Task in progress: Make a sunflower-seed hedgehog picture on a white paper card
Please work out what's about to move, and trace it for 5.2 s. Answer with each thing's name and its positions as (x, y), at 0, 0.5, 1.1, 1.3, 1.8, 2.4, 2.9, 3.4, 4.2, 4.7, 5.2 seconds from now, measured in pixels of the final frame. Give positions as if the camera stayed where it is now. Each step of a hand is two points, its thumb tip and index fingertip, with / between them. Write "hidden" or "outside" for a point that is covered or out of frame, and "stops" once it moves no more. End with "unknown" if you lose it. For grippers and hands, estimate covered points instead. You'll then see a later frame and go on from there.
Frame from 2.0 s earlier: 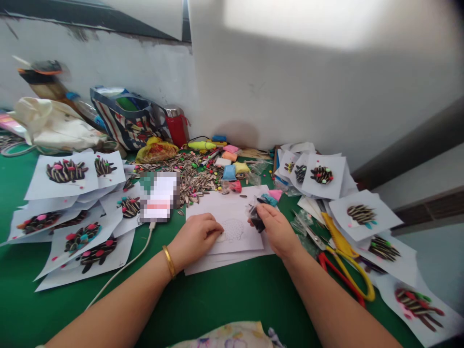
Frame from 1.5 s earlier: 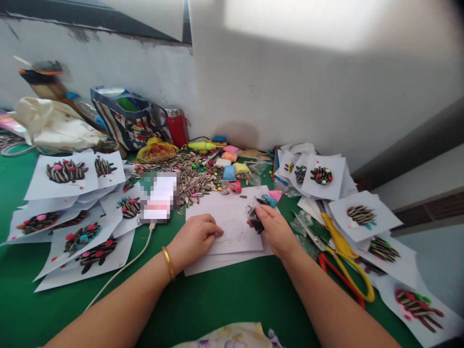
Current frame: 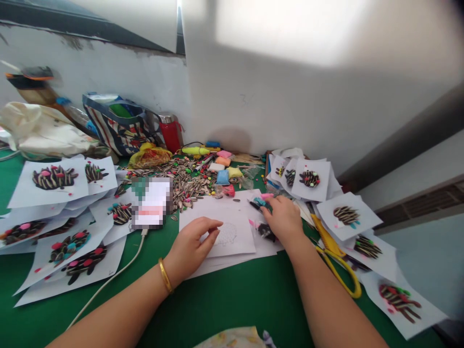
teal clay in clear plastic bag: (260, 202) (229, 225) (225, 232) (225, 233) (224, 237) (228, 242) (226, 241) (224, 245) (226, 250) (226, 250) (231, 243)
left hand: (216, 232)/(223, 226) (215, 228)/(218, 223) (216, 232)/(222, 230) (221, 237)/(223, 233) (220, 236)/(221, 237) (221, 241)/(219, 246) (222, 241)/(221, 243) (225, 244)/(224, 249) (224, 249)/(224, 252) (225, 250)/(224, 252) (225, 245)/(225, 244)
right hand: (265, 207)/(266, 202) (240, 230)/(235, 221) (233, 235)/(227, 228) (233, 235)/(228, 232) (232, 237)/(227, 237) (222, 251)/(224, 242) (224, 245)/(223, 240) (226, 249)/(220, 245) (235, 253)/(223, 253) (233, 253)/(222, 253) (232, 246)/(227, 245)

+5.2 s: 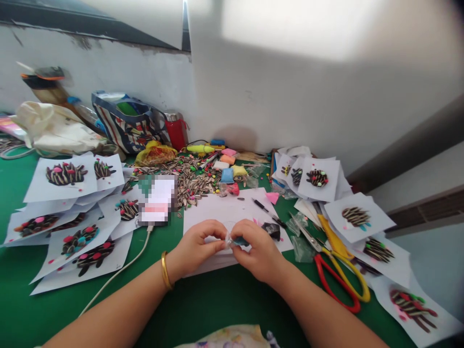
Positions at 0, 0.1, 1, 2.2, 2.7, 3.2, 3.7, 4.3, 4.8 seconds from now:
teal clay in clear plastic bag: (235, 242) (234, 242) (235, 245) (235, 245) (237, 243) (240, 237) (239, 236) (239, 237) (244, 228)
left hand: (229, 244)/(228, 242) (229, 243)/(228, 242) (228, 245)/(227, 247) (227, 244)/(229, 249) (225, 241)/(227, 243) (225, 238)/(225, 236) (222, 235)/(227, 233) (224, 236)/(215, 243) (218, 229)/(217, 235)
right hand: (236, 245)/(230, 244) (235, 243)/(231, 243) (235, 249)/(227, 247) (236, 249)/(227, 247) (237, 246)/(233, 246) (235, 240)/(234, 239) (234, 239)/(234, 237) (233, 240)/(234, 239) (239, 231)/(240, 230)

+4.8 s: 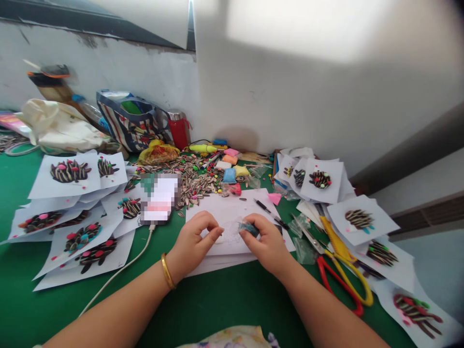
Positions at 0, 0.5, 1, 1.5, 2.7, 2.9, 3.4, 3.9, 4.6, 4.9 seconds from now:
teal clay in clear plastic bag: (247, 228) (254, 221) (277, 197) (275, 203) (277, 207) stops
left hand: (221, 228)/(220, 234) (217, 224)/(219, 229) (215, 221)/(218, 225) (219, 224)/(219, 225) (213, 238)/(217, 240) (212, 239)/(215, 241) (214, 234)/(217, 236) (215, 236)/(217, 236) (211, 234)/(216, 234) (212, 237)/(216, 238)
right hand: (242, 231)/(243, 230) (248, 222)/(247, 221) (281, 201)/(276, 191) (281, 207)/(277, 202) (249, 228)/(243, 224) (249, 228)/(244, 224) (251, 233)/(242, 224) stops

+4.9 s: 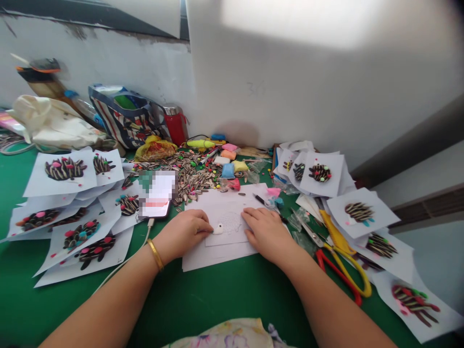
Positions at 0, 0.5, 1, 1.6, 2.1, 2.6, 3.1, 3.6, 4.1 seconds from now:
teal clay in clear plastic bag: (276, 201) (276, 201) (276, 201) (276, 201) (277, 202) (244, 213) (242, 219) (245, 217) (238, 219)
left hand: (210, 232)/(214, 233) (210, 232)/(215, 233) (217, 231)/(224, 229) (217, 244)/(225, 212) (217, 243)/(224, 210) (224, 220)/(226, 208) (232, 223)/(232, 218) (239, 215)/(240, 211) (230, 217)/(233, 216)
right hand: (249, 229)/(241, 216) (248, 229)/(241, 216) (249, 229)/(241, 216) (248, 228)/(241, 216) (284, 204)/(283, 198) (251, 218)/(247, 205) (240, 230)/(237, 213) (243, 219)/(239, 219) (240, 222)/(233, 215)

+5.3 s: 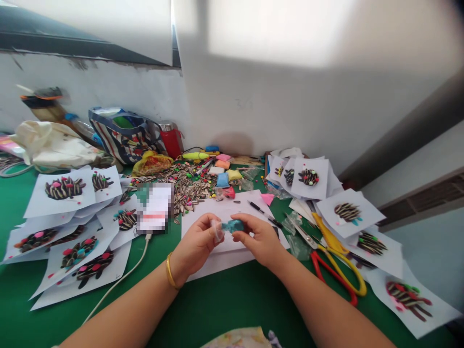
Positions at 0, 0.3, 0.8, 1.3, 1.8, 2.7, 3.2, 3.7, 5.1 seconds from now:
left hand: (223, 227)/(218, 224) (225, 231)/(224, 220) (225, 234)/(221, 232) (226, 232)/(221, 233) (226, 229)/(220, 233) (222, 227)/(221, 228) (223, 221)/(222, 224) (227, 227)/(224, 229) (218, 220)/(219, 220)
right hand: (233, 234)/(230, 218) (236, 230)/(231, 221) (233, 237)/(233, 227) (232, 238)/(232, 231) (233, 236)/(235, 231) (234, 230)/(236, 228) (232, 239)/(232, 220) (233, 237)/(228, 226) (234, 232)/(236, 216)

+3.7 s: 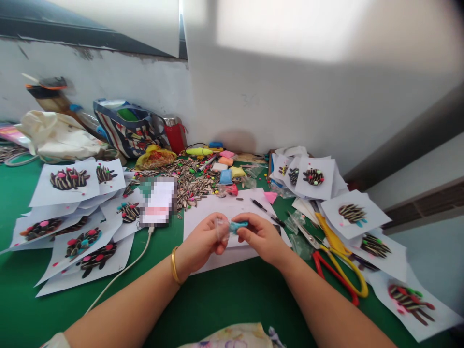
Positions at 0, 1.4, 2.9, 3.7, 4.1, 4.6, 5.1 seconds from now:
teal clay in clear plastic bag: (236, 226) (230, 217) (229, 223) (233, 230) (229, 226) (227, 231) (226, 226)
left hand: (230, 223)/(227, 225) (221, 215)/(223, 216) (228, 220)/(225, 221) (233, 232)/(239, 223) (230, 221)/(232, 217) (232, 226)/(232, 221) (229, 223)/(229, 218)
right hand: (236, 233)/(231, 222) (238, 228)/(240, 213) (236, 231)/(237, 225) (238, 232)/(237, 239) (241, 225)/(241, 232) (236, 230)/(225, 225) (240, 227)/(237, 226)

